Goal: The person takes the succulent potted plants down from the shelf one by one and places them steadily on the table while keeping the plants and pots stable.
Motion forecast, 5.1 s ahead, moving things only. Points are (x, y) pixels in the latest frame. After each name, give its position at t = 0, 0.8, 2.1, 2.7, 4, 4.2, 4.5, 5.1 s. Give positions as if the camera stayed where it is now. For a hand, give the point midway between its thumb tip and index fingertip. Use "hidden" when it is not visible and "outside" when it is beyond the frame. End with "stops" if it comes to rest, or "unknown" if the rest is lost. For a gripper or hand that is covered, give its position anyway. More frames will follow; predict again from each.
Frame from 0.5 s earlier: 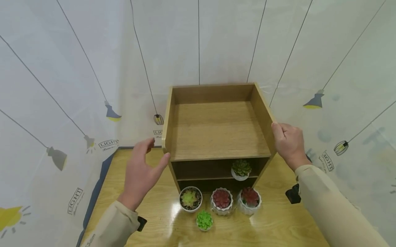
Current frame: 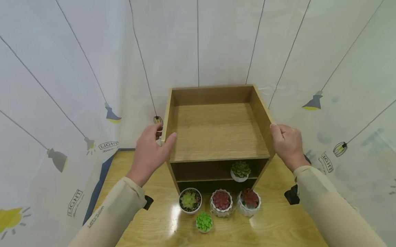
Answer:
right hand: (274, 133) (273, 133) (274, 141) (268, 151) (245, 174) (243, 173) (238, 172) (238, 170)

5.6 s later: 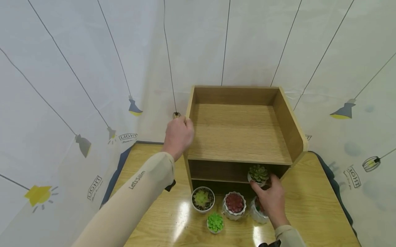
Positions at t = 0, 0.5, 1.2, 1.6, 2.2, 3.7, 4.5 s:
olive-green rosette succulent in small white pot: (258, 175) (261, 184) (254, 198) (256, 203) (255, 210) (253, 222) (251, 223)
right hand: (256, 175) (257, 182) (252, 195) (254, 199) (253, 208) (249, 217) (248, 219)

